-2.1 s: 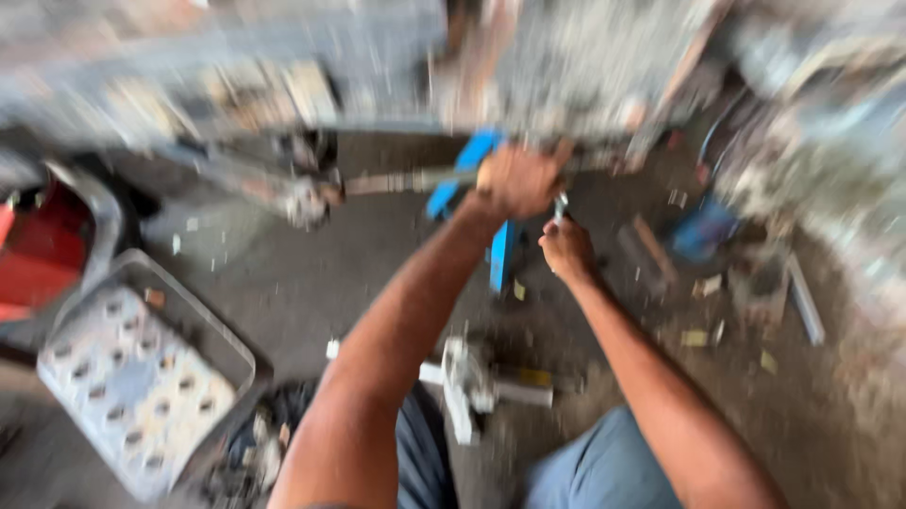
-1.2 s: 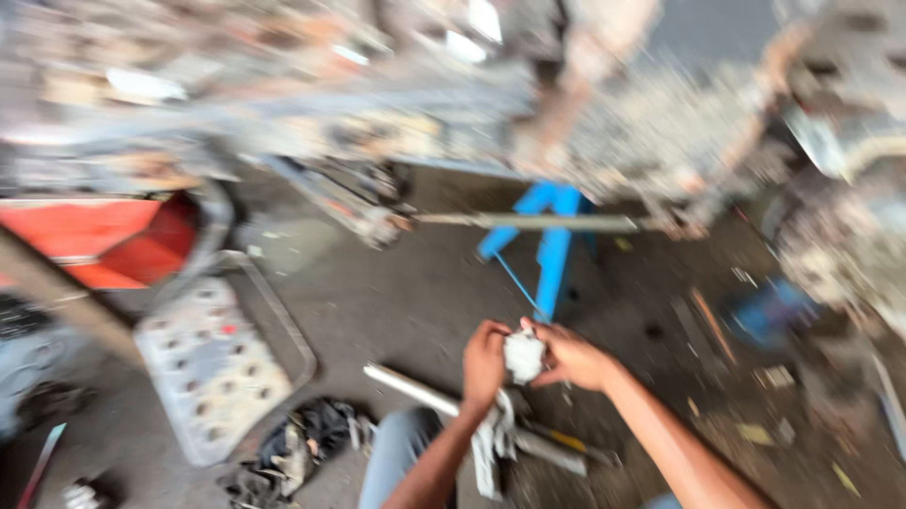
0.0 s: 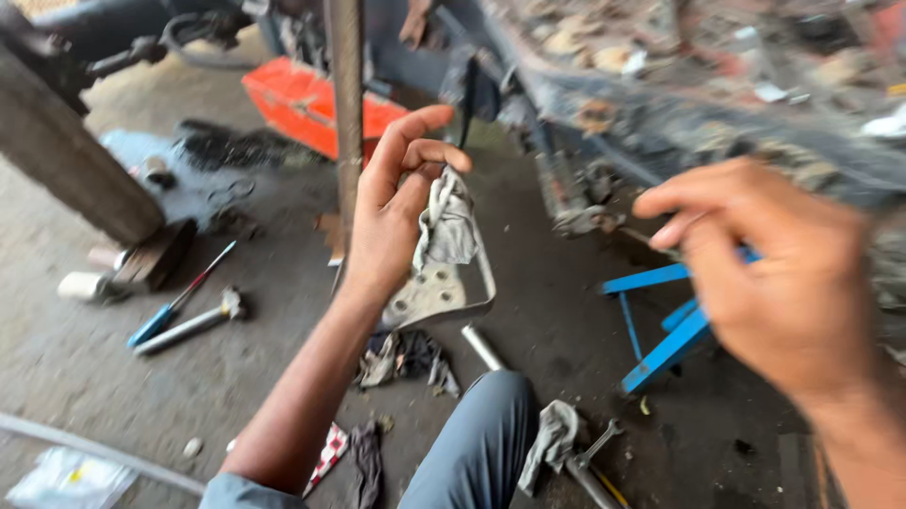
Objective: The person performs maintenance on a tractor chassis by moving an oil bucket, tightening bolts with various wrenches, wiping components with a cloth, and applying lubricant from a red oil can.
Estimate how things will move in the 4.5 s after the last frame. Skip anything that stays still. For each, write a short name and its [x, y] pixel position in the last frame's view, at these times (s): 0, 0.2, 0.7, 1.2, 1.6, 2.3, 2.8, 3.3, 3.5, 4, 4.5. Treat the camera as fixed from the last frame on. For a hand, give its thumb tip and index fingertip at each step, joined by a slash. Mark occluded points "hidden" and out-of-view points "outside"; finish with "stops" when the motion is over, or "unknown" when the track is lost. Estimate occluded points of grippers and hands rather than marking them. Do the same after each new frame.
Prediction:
small grey-white cloth rag: [447, 223] [409, 275] [417, 310] hidden hidden [556, 269] stops
small metal cotter pin: hidden hidden hidden [507, 269] [605, 276] [619, 250] [605, 227] [615, 233] [610, 229] hidden hidden
left hand: [431, 184]/[445, 126] [383, 248]/[415, 201] [399, 275]/[416, 250] [427, 267]/[430, 253] [563, 245]/[586, 213] [589, 238]/[602, 223] [598, 234]/[608, 221] stops
right hand: [682, 206]/[652, 203] [530, 270]/[521, 264] [442, 290]/[435, 281] [508, 282]/[508, 267] [615, 276]/[607, 271] [628, 251]/[625, 247] [615, 227]/[618, 226] [624, 237]/[628, 232] [620, 233]/[623, 230] [601, 211]/[612, 221] [597, 210]/[606, 210]

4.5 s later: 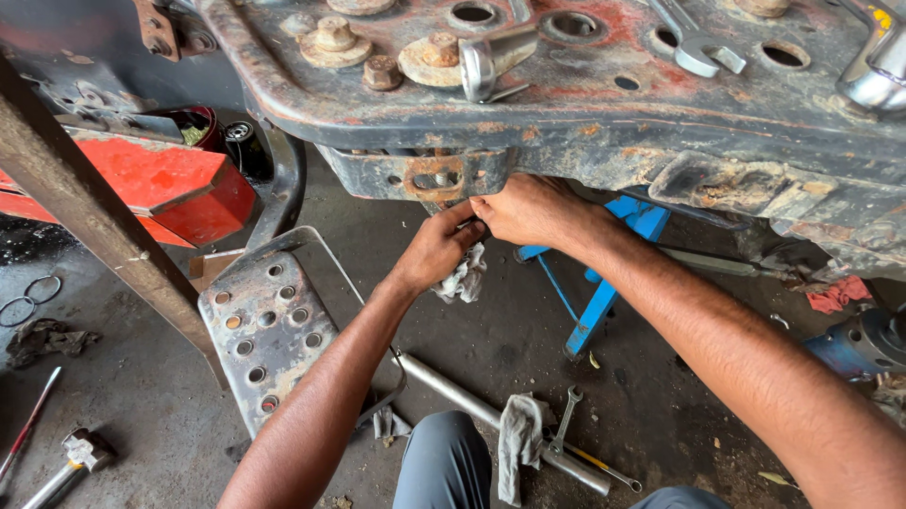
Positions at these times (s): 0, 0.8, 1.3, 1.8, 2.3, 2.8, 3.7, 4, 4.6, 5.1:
left hand: [483, 226]/[490, 207] [472, 222]/[486, 210] [479, 222]/[488, 210] [483, 224]/[472, 215] [483, 223]/[474, 223] [482, 229]/[475, 222] [479, 225]/[478, 216] [483, 224]/[477, 214] [485, 226]/[480, 219] [488, 228]/[485, 222]
right hand: [479, 206]/[488, 200] [482, 220]/[479, 221] [516, 228]/[497, 222] [509, 257]/[508, 228] [496, 258]/[501, 226] [504, 260]/[505, 235] [506, 233]/[506, 222] [499, 230]/[502, 226] [496, 261]/[503, 229] [491, 274]/[489, 267]

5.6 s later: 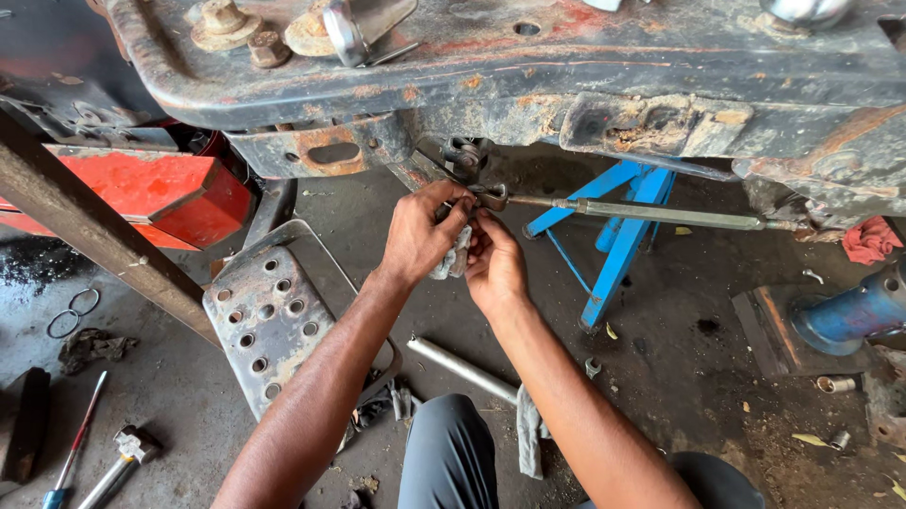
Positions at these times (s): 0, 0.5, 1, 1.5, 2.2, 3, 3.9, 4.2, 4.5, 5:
small grey-white cloth rag: [453, 256] [461, 257] [453, 257] [450, 253] [436, 264] [440, 273] [433, 247] [449, 264] [448, 267] [441, 272]
small silver double open-ended wrench: [592, 369] [592, 369] [588, 364] [586, 362] [512, 230] [505, 220] [484, 199] [518, 230] [512, 223] [501, 222]
left hand: [465, 203]/[467, 196] [464, 212]/[474, 200] [455, 208]/[471, 195] [451, 206]/[467, 192] [450, 216]/[466, 194] [470, 226]/[465, 195] [427, 183]/[439, 167] [457, 212]/[471, 194] [455, 213]/[470, 195] [461, 222]/[470, 195]
right hand: [485, 213]/[484, 215] [487, 223]/[488, 218] [568, 344]/[579, 341] [562, 342]/[567, 337] [524, 237]/[535, 233] [518, 233]/[533, 224] [513, 225]/[531, 224] [534, 242]/[553, 240] [526, 238]/[541, 234] [509, 238]/[527, 236]

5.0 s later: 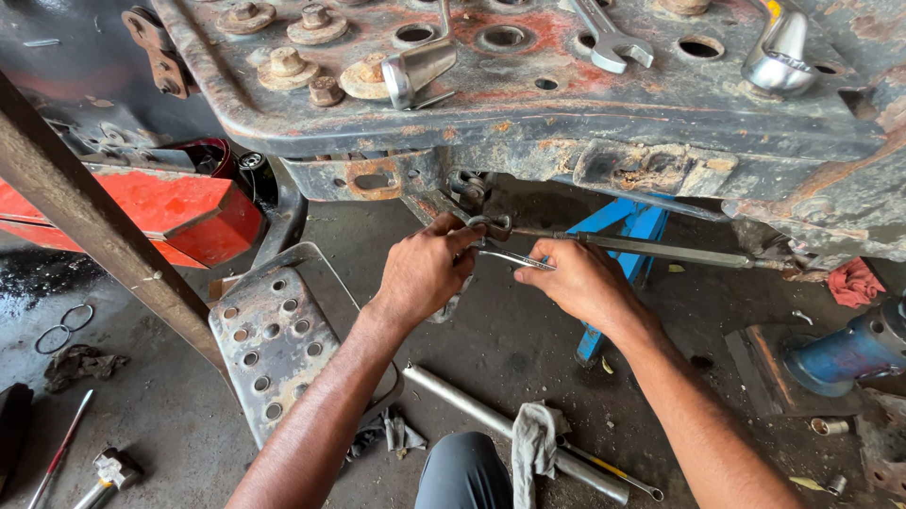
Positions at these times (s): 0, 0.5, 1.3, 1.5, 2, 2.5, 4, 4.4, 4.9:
small silver double open-ended wrench: [521, 259] [512, 248] [517, 214] [518, 206] [516, 311] [493, 301] [505, 280] [513, 273] [513, 249]
left hand: [471, 256]/[479, 231] [477, 252]/[473, 233] [479, 252]/[467, 188] [469, 249]/[474, 216] [462, 251]/[476, 236] stops
right hand: [516, 274]/[532, 272] [523, 262]/[531, 255] [537, 208]/[532, 218] [549, 225]/[544, 234] [519, 310]/[520, 325] [496, 304]/[492, 307] [509, 301]/[508, 284] [519, 285]/[520, 271] [531, 259]/[525, 250]

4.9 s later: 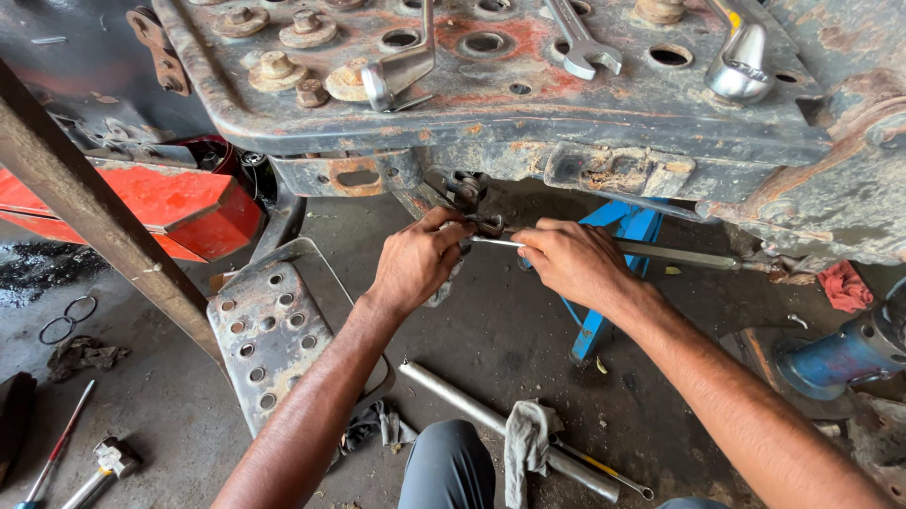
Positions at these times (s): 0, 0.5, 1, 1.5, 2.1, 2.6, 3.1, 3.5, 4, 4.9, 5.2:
small grey-white cloth rag: [440, 290] [392, 268] [394, 254] [393, 256] [393, 259] [393, 257] [444, 288] [445, 294] [447, 284] [448, 280] [447, 288]
small silver double open-ended wrench: [507, 243] [503, 233] [508, 225] [502, 235] [501, 235] [506, 231] [514, 224] [510, 226] [555, 225] [567, 258] [585, 276]
left hand: [455, 244]/[470, 228] [465, 251]/[460, 227] [457, 238]/[465, 211] [461, 236]/[467, 214] [460, 243]/[468, 212] [463, 242]/[470, 209] [471, 245]/[471, 206] [471, 248]/[467, 209] [474, 239]/[467, 207] [474, 229]/[468, 209] [475, 231]/[462, 209]
right hand: [524, 253]/[518, 244] [519, 237]/[537, 233] [519, 232]/[536, 224] [525, 240]/[519, 222] [524, 246]/[516, 229] [523, 240]/[512, 225] [520, 237]/[509, 224] [523, 239]/[513, 228] [558, 244]/[556, 244] [562, 273]/[556, 270] [581, 279]/[574, 277]

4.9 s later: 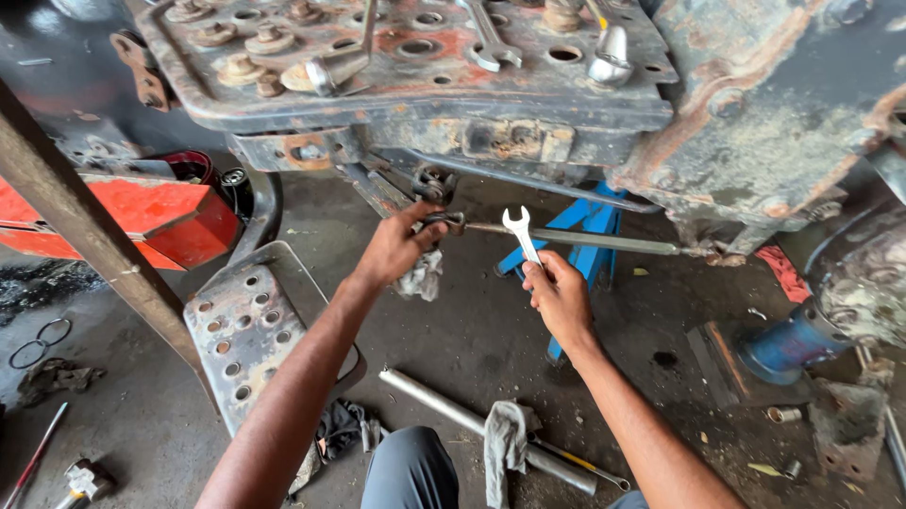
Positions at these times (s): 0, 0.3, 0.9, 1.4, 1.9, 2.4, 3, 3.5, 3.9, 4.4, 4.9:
small grey-white cloth rag: [420, 277] [419, 283] [531, 254] [594, 288] [663, 271] [623, 267] [617, 271] [612, 275] [628, 276] [602, 269] hidden
small silver double open-ended wrench: [531, 253] [549, 269] [547, 325] [612, 358] outside hidden hidden hidden hidden hidden hidden
left hand: [443, 227]/[438, 210] [443, 229]/[432, 210] [522, 253]/[525, 218] [585, 257]/[605, 240] [682, 259]/[683, 242] [666, 243]/[662, 228] [587, 242]/[580, 234] [662, 247]/[650, 242] [673, 238]/[674, 221] [644, 246]/[648, 238] [641, 240]/[641, 230]
right hand: [527, 266]/[522, 265] [545, 272]/[540, 272] [540, 320]/[541, 327] [607, 350]/[606, 353] [725, 491]/[723, 499] [746, 397]/[758, 373] [707, 247]/[745, 214] [746, 221]/[760, 196] [733, 228]/[742, 198] [709, 229]/[734, 204] [719, 229]/[768, 194]

